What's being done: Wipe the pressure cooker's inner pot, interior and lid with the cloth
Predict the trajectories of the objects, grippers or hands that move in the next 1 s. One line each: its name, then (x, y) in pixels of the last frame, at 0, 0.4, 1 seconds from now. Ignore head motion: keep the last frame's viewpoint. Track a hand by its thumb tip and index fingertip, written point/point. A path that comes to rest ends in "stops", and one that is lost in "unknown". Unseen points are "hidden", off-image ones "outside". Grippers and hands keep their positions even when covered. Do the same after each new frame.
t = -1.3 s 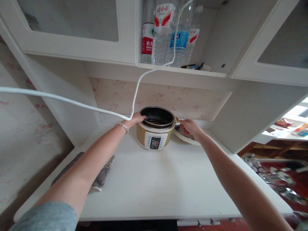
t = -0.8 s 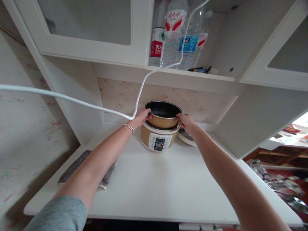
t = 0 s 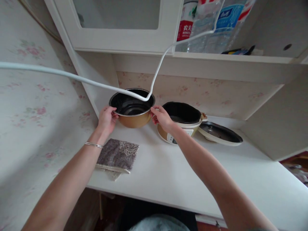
gold and black inner pot: (133, 108) (127, 121) (129, 130)
gray-brown patterned cloth: (117, 156) (113, 156) (134, 168)
left hand: (116, 108)/(112, 109) (114, 120)/(111, 121) (116, 128)/(113, 128)
right hand: (151, 108)/(153, 110) (112, 163)/(117, 151) (141, 175)/(136, 168)

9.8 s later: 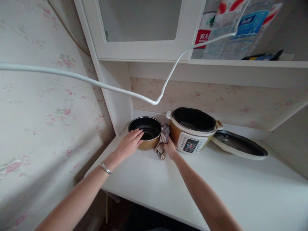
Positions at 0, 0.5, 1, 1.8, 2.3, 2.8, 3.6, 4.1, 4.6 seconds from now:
left hand: (142, 141)/(145, 136) (151, 144)/(153, 141) (137, 142)/(139, 140) (136, 139)/(138, 138) (133, 136)/(135, 131) (142, 143)/(146, 136) (144, 147)/(147, 140) (131, 136)/(131, 131) (138, 143)/(142, 136)
right hand: (163, 144)/(164, 133) (160, 150)/(161, 139) (162, 148)/(160, 139) (158, 151)/(158, 141) (161, 144)/(161, 135) unknown

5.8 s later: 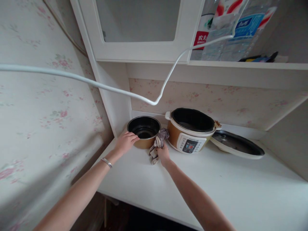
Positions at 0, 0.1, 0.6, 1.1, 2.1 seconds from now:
left hand: (139, 139)/(139, 139) (145, 142)/(146, 140) (131, 136)/(133, 137) (145, 142)/(149, 136) (134, 135)/(135, 130)

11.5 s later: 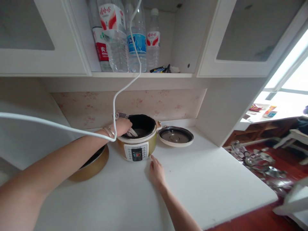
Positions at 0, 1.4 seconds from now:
gray-brown patterned cloth: (128, 128) (168, 186)
left hand: (128, 127)/(130, 130) (103, 195)/(105, 190)
right hand: (153, 165)/(151, 155) (180, 173)/(186, 169)

